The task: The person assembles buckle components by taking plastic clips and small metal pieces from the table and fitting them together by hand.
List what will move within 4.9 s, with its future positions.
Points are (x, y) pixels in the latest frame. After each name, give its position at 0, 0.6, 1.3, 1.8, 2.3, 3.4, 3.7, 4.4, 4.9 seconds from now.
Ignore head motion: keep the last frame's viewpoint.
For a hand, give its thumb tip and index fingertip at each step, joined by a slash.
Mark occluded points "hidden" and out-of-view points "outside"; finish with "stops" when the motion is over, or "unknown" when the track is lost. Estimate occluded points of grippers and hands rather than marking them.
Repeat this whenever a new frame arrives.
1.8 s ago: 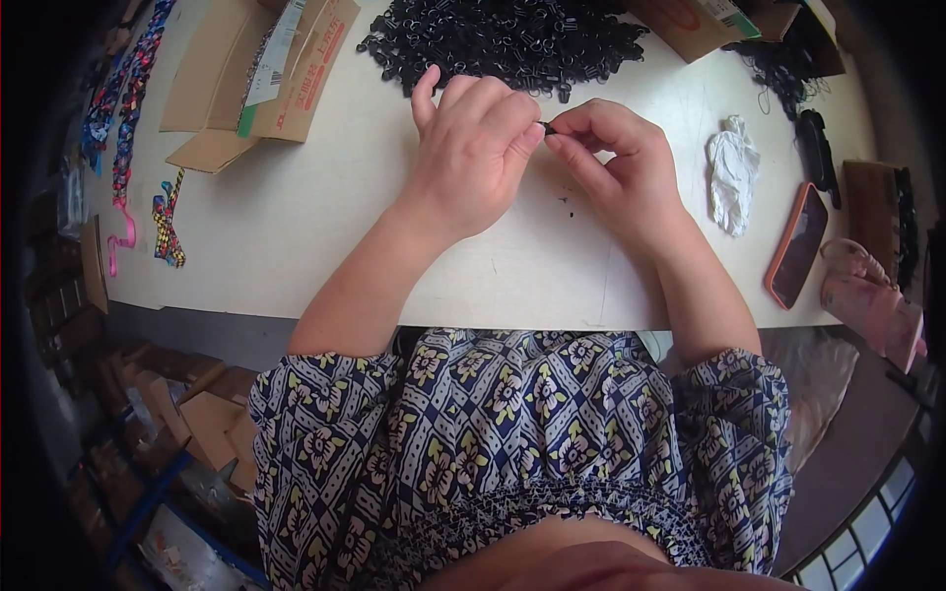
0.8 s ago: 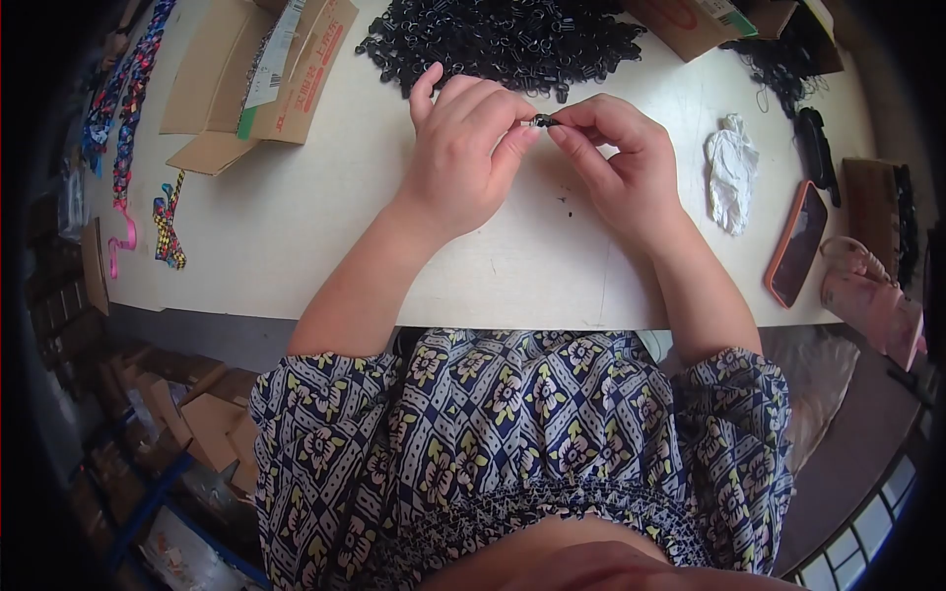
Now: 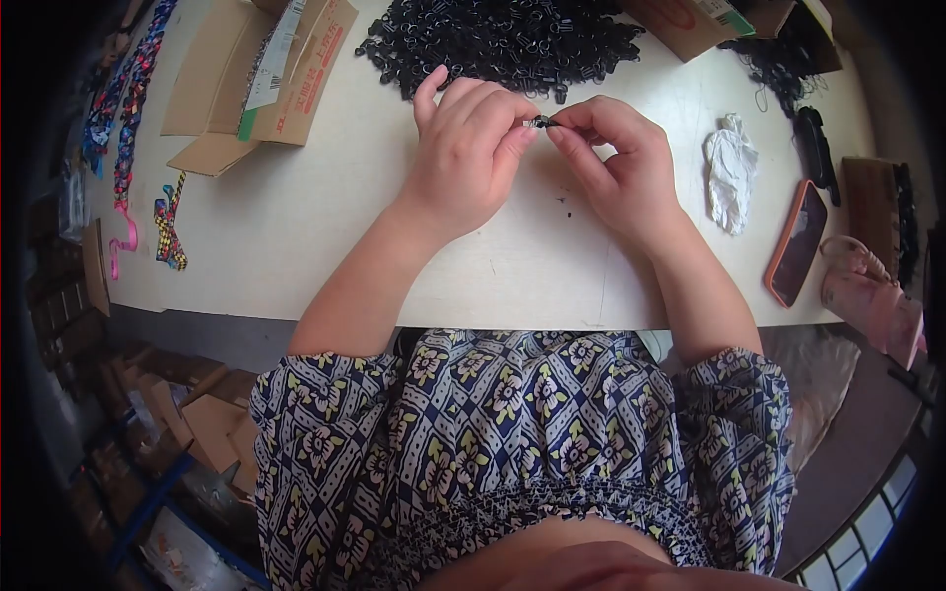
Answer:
black plastic clip: (542, 121) (543, 122) (542, 128) (541, 126) (543, 124) (533, 126) (574, 90) (572, 81) (558, 102)
small metal ring: (528, 123) (529, 121) (528, 123) (528, 124) (529, 124) (222, 50) hidden hidden hidden
left hand: (526, 129)/(528, 122) (527, 129)/(535, 116) (525, 125)/(527, 123) (526, 129)/(530, 125) (527, 130)/(530, 123) (226, 65)/(219, 51) (308, 61)/(300, 37) (506, 90)/(507, 83) (520, 118)/(522, 103)
right hand: (557, 133)/(560, 124) (557, 135)/(560, 128) (554, 139)/(561, 133) (556, 139)/(560, 132) (557, 139)/(561, 132) (547, 138)/(553, 132) (583, 102)/(588, 98) (579, 86)/(578, 77) (566, 111)/(564, 96)

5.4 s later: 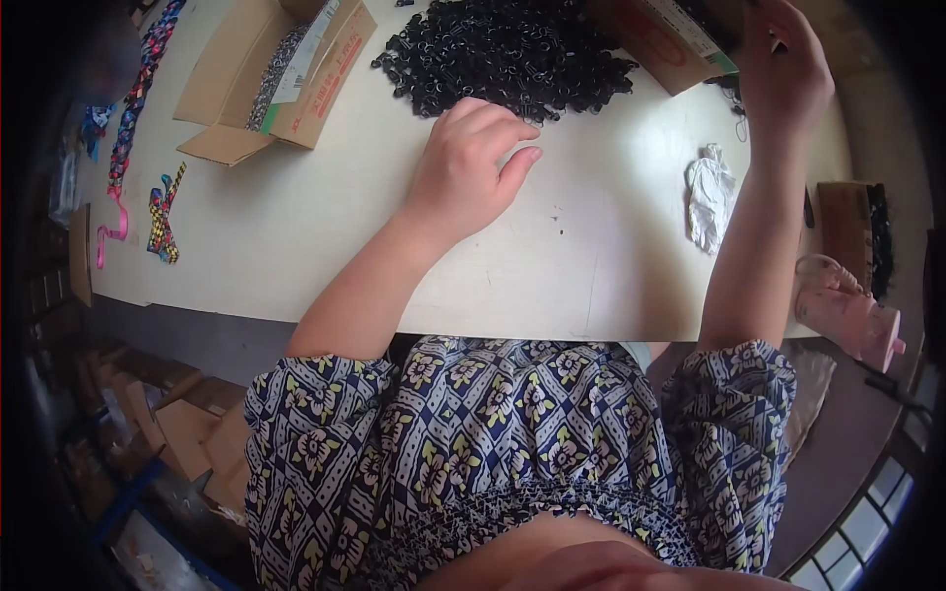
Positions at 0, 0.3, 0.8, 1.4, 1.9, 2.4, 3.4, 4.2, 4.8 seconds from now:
black plastic clip: hidden hidden (555, 128) (557, 148) (566, 151) (564, 153) (555, 154) stops
left hand: (530, 152)/(527, 136) (528, 143)/(526, 130) (537, 149)/(535, 131) (541, 152)/(540, 145) (543, 158)/(548, 149) (545, 158)/(548, 154) (533, 153)/(538, 157) (546, 153)/(550, 137) (549, 155)/(540, 151)
right hand: (752, 8)/outside (575, 99)/(572, 84) (561, 123)/(558, 118) (566, 149)/(555, 134) (564, 152)/(562, 159) (561, 160)/(565, 165) (553, 166)/(561, 167) (558, 156)/(558, 147) (563, 159)/(568, 147)

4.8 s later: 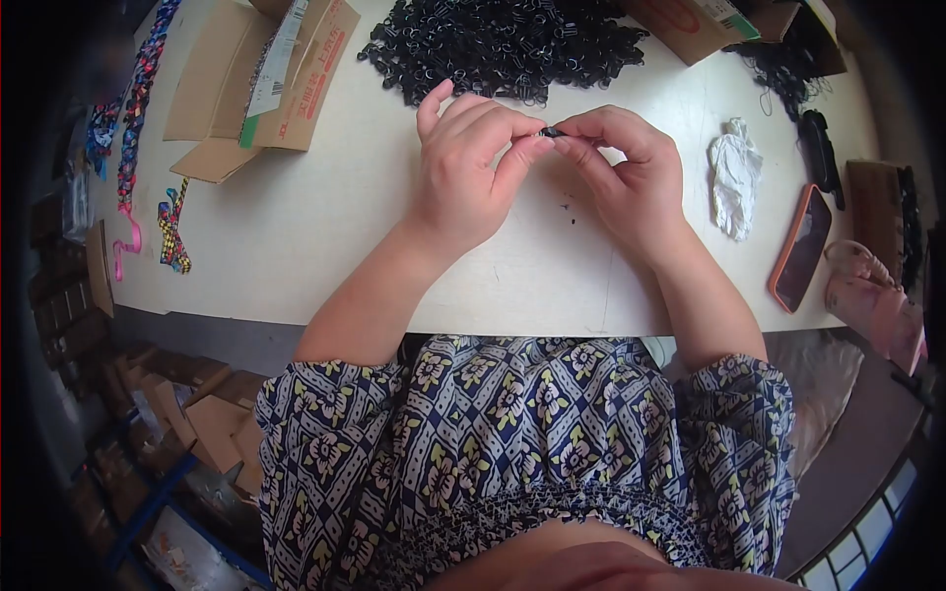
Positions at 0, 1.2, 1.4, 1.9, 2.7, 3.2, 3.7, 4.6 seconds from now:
black plastic clip: (551, 131) (550, 132) (550, 132) (553, 130) (549, 129) (550, 129) (549, 134) (532, 139)
small metal ring: hidden (534, 134) (534, 134) (538, 132) (533, 129) (535, 128) (536, 131) (206, 64)
left hand: (543, 142)/(533, 138) (540, 142)/(535, 134) (544, 143)/(531, 134) (542, 143)/(542, 126) (534, 135)/(538, 122) (537, 135)/(542, 120) (534, 134)/(533, 128) (212, 86)/(204, 70)
right hand: (559, 144)/(565, 131) (560, 144)/(566, 133) (560, 145)/(566, 133) (561, 141)/(567, 130) (559, 143)/(566, 130) (556, 140)/(560, 131) (558, 146)/(565, 137) (544, 149)/(550, 143)

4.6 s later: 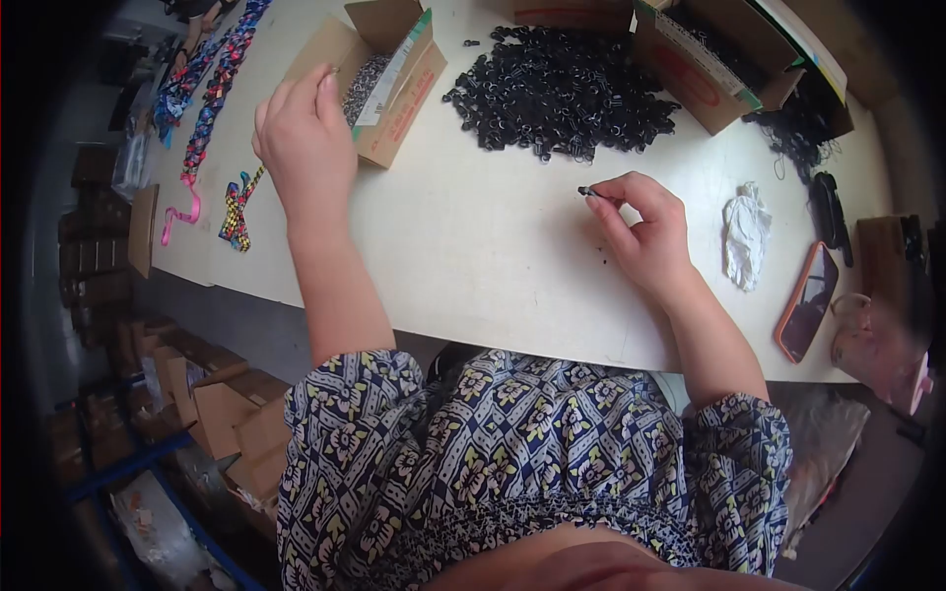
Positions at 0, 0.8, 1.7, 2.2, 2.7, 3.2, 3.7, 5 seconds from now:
black plastic clip: (587, 191) (603, 181) (595, 191) (718, 91) hidden hidden hidden hidden
left hand: (337, 88)/(331, 72) outside outside (648, 579)/(720, 568) (644, 455)/(691, 463) (599, 212)/(617, 209) (598, 196)/(599, 178) (594, 192)/(596, 188)
right hand: (595, 200)/(600, 196) (609, 192)/(613, 187) (604, 203)/(606, 198) (724, 108)/(726, 99) (684, 144)/(684, 130) (673, 159)/(657, 149) (617, 187)/(609, 175) (611, 189)/(608, 189)

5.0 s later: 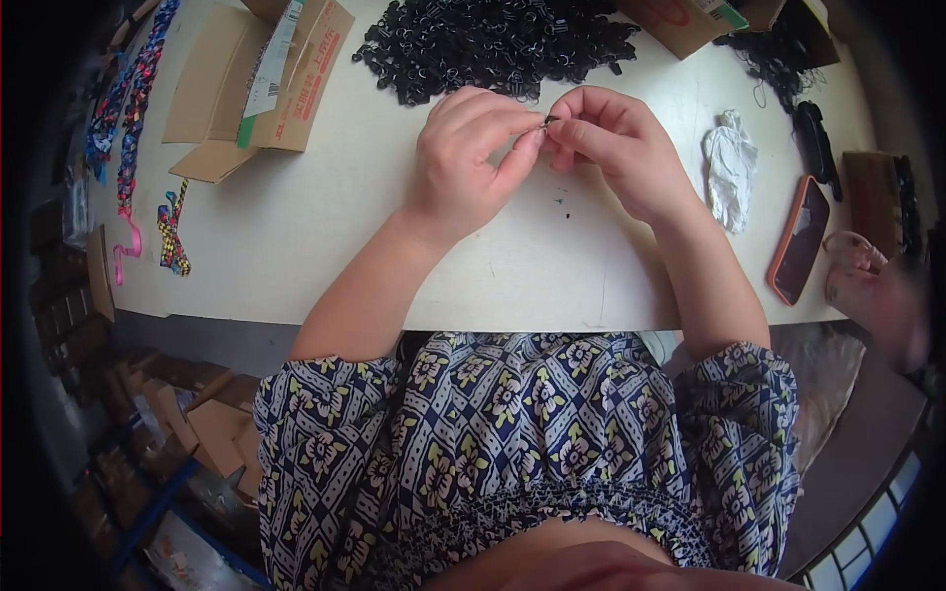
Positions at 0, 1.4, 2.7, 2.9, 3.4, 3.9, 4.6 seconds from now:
small metal ring: (542, 126) (531, 113) stops
left hand: (531, 133)/(532, 128) (527, 122)/(530, 107) (533, 125)/(521, 119) (536, 128)/(527, 114) (533, 129)/(531, 113) (529, 124)/(526, 113) (528, 126)/(531, 107)
right hand: (552, 126)/(549, 127) (542, 128)/(542, 118) (553, 130)/(558, 121) (555, 128)/(559, 119) (549, 124)/(552, 108) (550, 129)/(555, 117) (554, 124)/(559, 115)

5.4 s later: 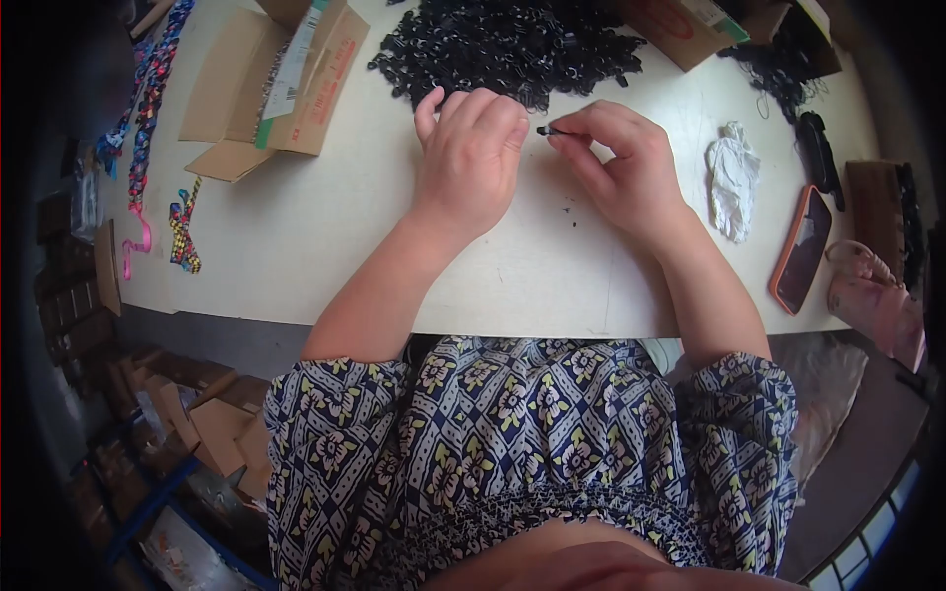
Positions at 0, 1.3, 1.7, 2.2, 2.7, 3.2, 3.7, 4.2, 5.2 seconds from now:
left hand: (518, 117)/(517, 123) (549, 135)/(547, 110) (546, 137)/(546, 116) (558, 140)/(553, 130) (545, 140)/(550, 139) (551, 140)/(558, 137) (545, 136)/(551, 137) (541, 130)/(547, 123) (551, 136)/(551, 127)
right hand: (563, 140)/(564, 131) (627, 84)/(629, 73) (618, 91)/(614, 81) (578, 127)/(571, 119) (564, 147)/(572, 147) (571, 140)/(573, 143) (566, 149)/(570, 146) (561, 149)/(567, 137) (575, 139)/(583, 132)

